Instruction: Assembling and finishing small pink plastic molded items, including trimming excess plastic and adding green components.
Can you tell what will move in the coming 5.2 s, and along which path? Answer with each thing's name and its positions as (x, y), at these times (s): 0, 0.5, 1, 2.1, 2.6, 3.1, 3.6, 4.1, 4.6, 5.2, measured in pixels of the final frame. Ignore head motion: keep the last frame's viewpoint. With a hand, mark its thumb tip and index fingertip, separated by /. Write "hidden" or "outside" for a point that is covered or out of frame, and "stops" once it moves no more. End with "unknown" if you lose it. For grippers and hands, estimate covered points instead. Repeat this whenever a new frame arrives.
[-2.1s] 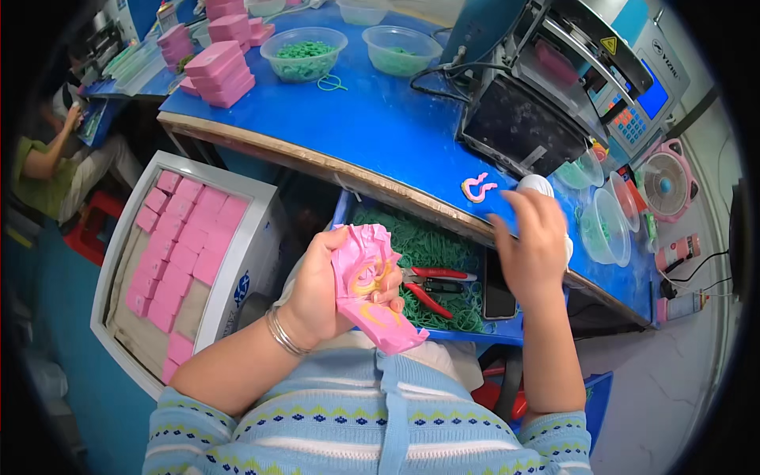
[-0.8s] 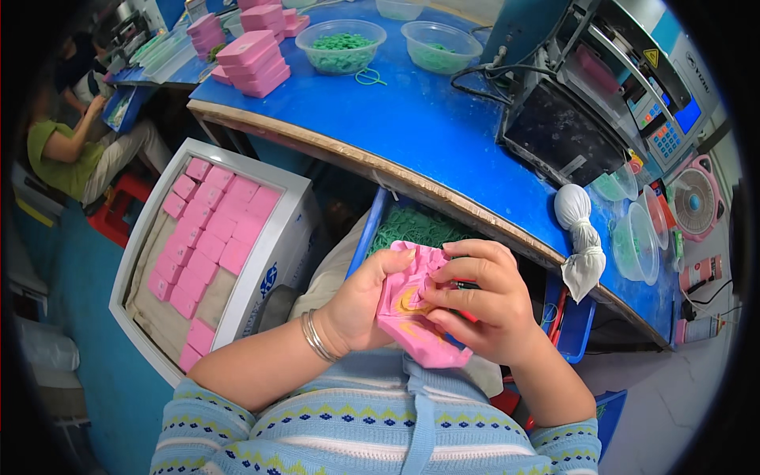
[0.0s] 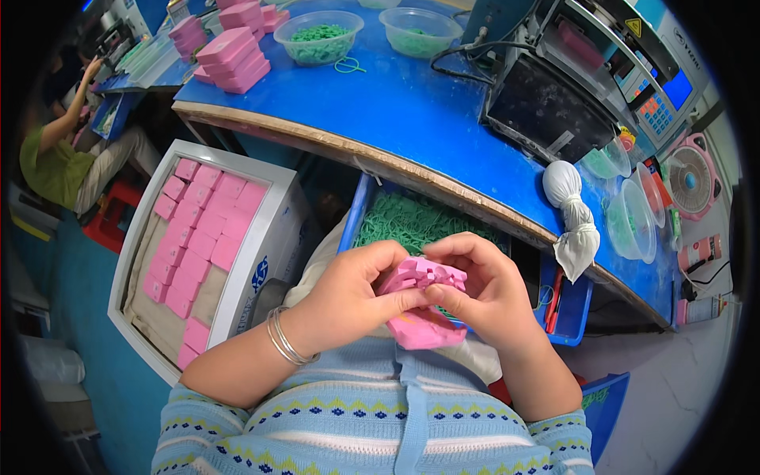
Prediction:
pink silicone mold: (424, 302) (430, 312) (421, 294) (443, 288) (427, 304) (431, 310) (433, 301) (426, 302) (427, 317) (438, 301)
left hand: (417, 301)/(410, 282) (432, 324)/(411, 292) (417, 285)/(408, 258) (430, 290)/(419, 279) (427, 295)/(425, 272) (433, 308)/(436, 276) (423, 296)/(419, 279) (421, 303)/(429, 281) (422, 324)/(425, 304) (433, 292)/(439, 265)
right hand: (434, 280)/(435, 253) (437, 301)/(450, 288) (434, 305)/(436, 286) (466, 270)/(456, 261) (430, 304)/(442, 291) (436, 300)/(447, 289) (445, 303)/(437, 261) (448, 300)/(447, 241) (450, 308)/(440, 278) (445, 303)/(448, 281)

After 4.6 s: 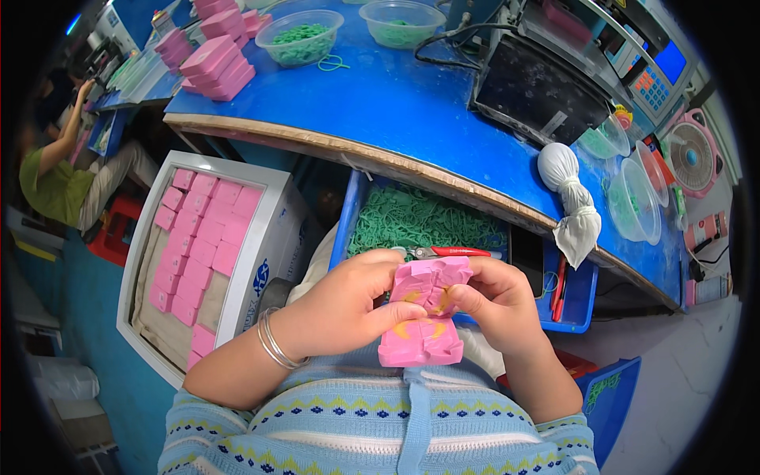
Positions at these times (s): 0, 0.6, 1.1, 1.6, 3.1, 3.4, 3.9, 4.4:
pink silicone mold: (424, 311) (434, 294) (436, 285) (439, 272) (450, 262) (450, 205) (356, 89) hidden
pink silicone mold: (568, 23) (568, 23) (568, 23) (568, 23) (568, 23) (568, 23) (599, 47) (463, 147)
clear acrylic plate: (565, 50) (565, 50) (565, 50) (565, 50) (565, 50) (565, 50) (574, 96) (455, 249)
left hand: (418, 319)/(421, 299) (427, 286)/(432, 257) (425, 270)/(444, 253) (428, 287)/(434, 253) (430, 293)/(468, 219) (440, 243)/(460, 152) (380, 95)/(364, 81) (451, 191)/(455, 114)
right hand: (447, 301)/(435, 271) (441, 296)/(444, 274) (450, 277)/(439, 264) (448, 282)/(444, 257) (476, 235)/(445, 226) (557, 136)/(525, 114) (633, 168)/(593, 146) (501, 296)/(454, 255)

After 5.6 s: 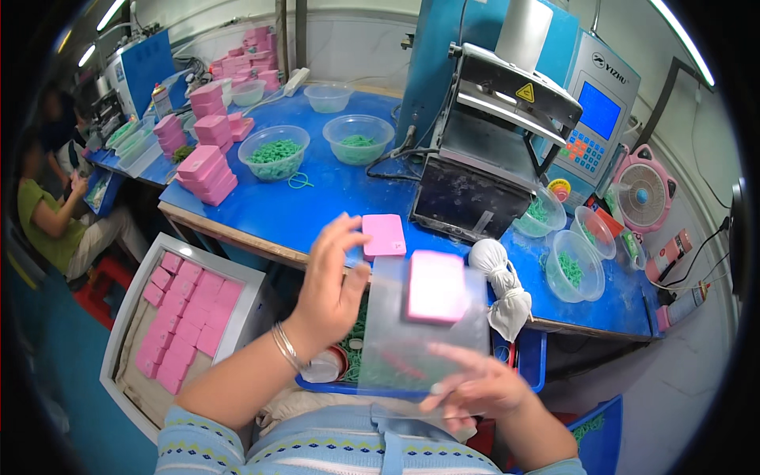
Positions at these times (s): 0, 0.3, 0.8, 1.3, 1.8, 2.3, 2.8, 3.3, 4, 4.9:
pink silicone mold: (436, 286) (508, 169) hidden hidden hidden hidden hidden hidden (472, 144) hidden
pink silicone mold: (384, 235) (384, 242) (175, 231) (196, 368) stops
pink silicone mold: (187, 412) (187, 412) (187, 412) (187, 412) (187, 412) (187, 409) (365, 348) (394, 336) (375, 343) (390, 338)
clear acrylic plate: (424, 327) (498, 223) hidden hidden hidden hidden hidden hidden hidden hidden
left hand: (385, 285)/(363, 237) (393, 270)/(375, 213) (196, 245)/(152, 215) (202, 369)/(184, 360) (194, 393)/(186, 384) (191, 416)/(177, 393) (371, 392)/(377, 335) (388, 374)/(371, 306) (343, 282)/(388, 308) (377, 327)/(372, 323)
right hand: (465, 388)/(430, 348) (561, 264)/(509, 226) (556, 188)/(540, 178) (559, 189)/(544, 178) (566, 187)/(552, 174) (454, 300)/(438, 294) (347, 373)/(372, 348) (438, 308)/(394, 320) (399, 351)/(420, 299) (405, 336)/(408, 328)

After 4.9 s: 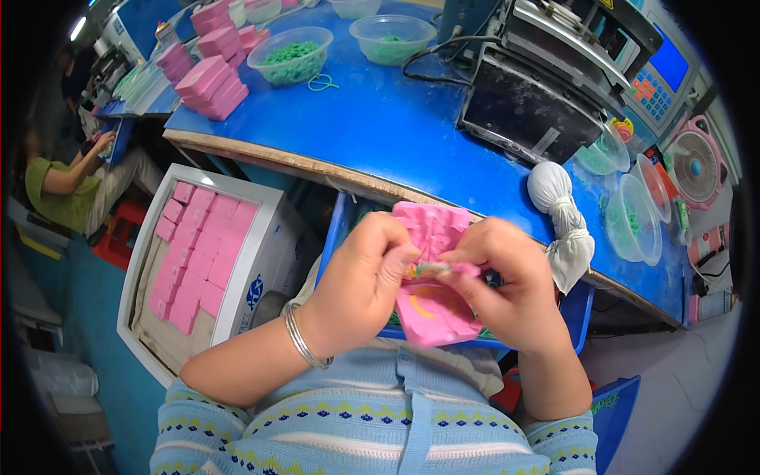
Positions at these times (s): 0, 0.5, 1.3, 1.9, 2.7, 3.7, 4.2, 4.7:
pink silicone mold: (433, 275) (420, 146) (400, 148) stops
pink and yellow horseshoe-shaped insert: (439, 271) (526, 195) (378, 266) (376, 295) (374, 313) (374, 292) stops
green molded ring: (424, 270) (524, 190) (367, 244) (383, 271) (395, 280) (384, 283) (385, 286) (379, 283)
red-handled cutters: (442, 283) (442, 283) (433, 286) (443, 299) (437, 314) (422, 307) (421, 301) (417, 300)
left hand: (416, 258)/(410, 252) (402, 164)/(391, 137) (366, 244)/(388, 218) (373, 269)/(404, 258) (386, 288)/(406, 270) (370, 252)/(407, 278) (373, 257)/(410, 284) (369, 254)/(409, 277)
right hand: (451, 273)/(457, 263) (545, 203)/(535, 188) (434, 316)/(450, 302) (458, 318)/(451, 331) (445, 325)/(448, 333) (428, 343)/(456, 332) (430, 334)/(456, 320) (424, 331)/(451, 320)

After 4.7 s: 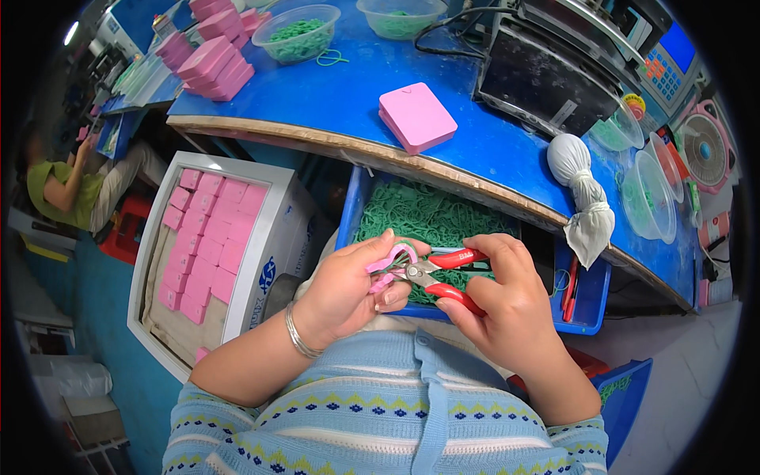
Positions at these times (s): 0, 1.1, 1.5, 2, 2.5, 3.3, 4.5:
pink and yellow horseshoe-shaped insert: (391, 266) (411, 244) (401, 242) (413, 241) (441, 282) (456, 285) (450, 290)
green molded ring: (399, 258) (388, 234) (382, 229) (395, 237) (431, 273) (441, 289) (443, 276)
red-handled cutters: (439, 274) (456, 277) (457, 275) (444, 262) (452, 255) stops
left hand: (388, 228)/(430, 251) (389, 241)/(390, 204) (387, 234)/(382, 198) (392, 249)/(402, 216) (419, 280)/(421, 269) (428, 285)/(431, 270) (423, 283)/(407, 293)
right hand: (447, 307)/(475, 295) (473, 274)/(445, 297) (459, 300)/(469, 297) (449, 285)/(467, 262) (467, 269)/(459, 262) (449, 290)/(445, 276) (457, 273)/(451, 275)

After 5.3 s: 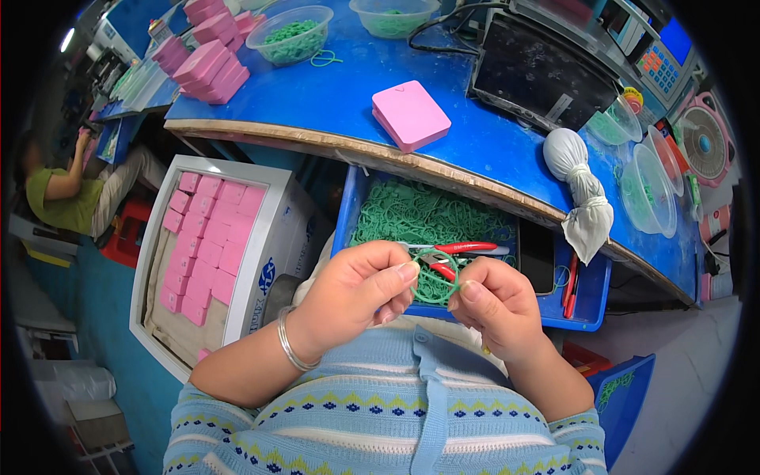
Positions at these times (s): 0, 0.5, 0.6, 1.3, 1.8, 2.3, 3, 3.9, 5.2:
pink silicone mold: (411, 115) (411, 115) (411, 115) (411, 115) (411, 115) (411, 115) (414, 119) (425, 254) (421, 262)
pink and yellow horseshoe-shaped insert: (484, 346) (482, 342) (481, 341) (477, 336) (475, 326) (473, 317) hidden (494, 141) (494, 141)
green molded ring: (436, 272) (424, 264) (427, 264) (428, 270) (415, 227) (400, 183) hidden hidden hidden
white knotted cloth pouch: (579, 190) (579, 190) (579, 190) (579, 190) (579, 190) (579, 190) (579, 190) (579, 190) (445, 245)
left hand: (410, 273)/(405, 287) (435, 286)/(439, 274) (436, 284)/(438, 274) (425, 295)/(427, 279) (436, 319)/(449, 286) (394, 192)/(392, 178) (425, 150)/(395, 73) (428, 302)/(442, 235) (405, 170)/(466, 185)
right hand: (466, 290)/(455, 304) (445, 297)/(443, 290) (446, 298)/(445, 287) (465, 276)/(454, 281) (449, 304)/(457, 290) (462, 264)/(470, 284) (473, 245)/(486, 262) (442, 256)/(450, 204) (483, 284)/(472, 256)

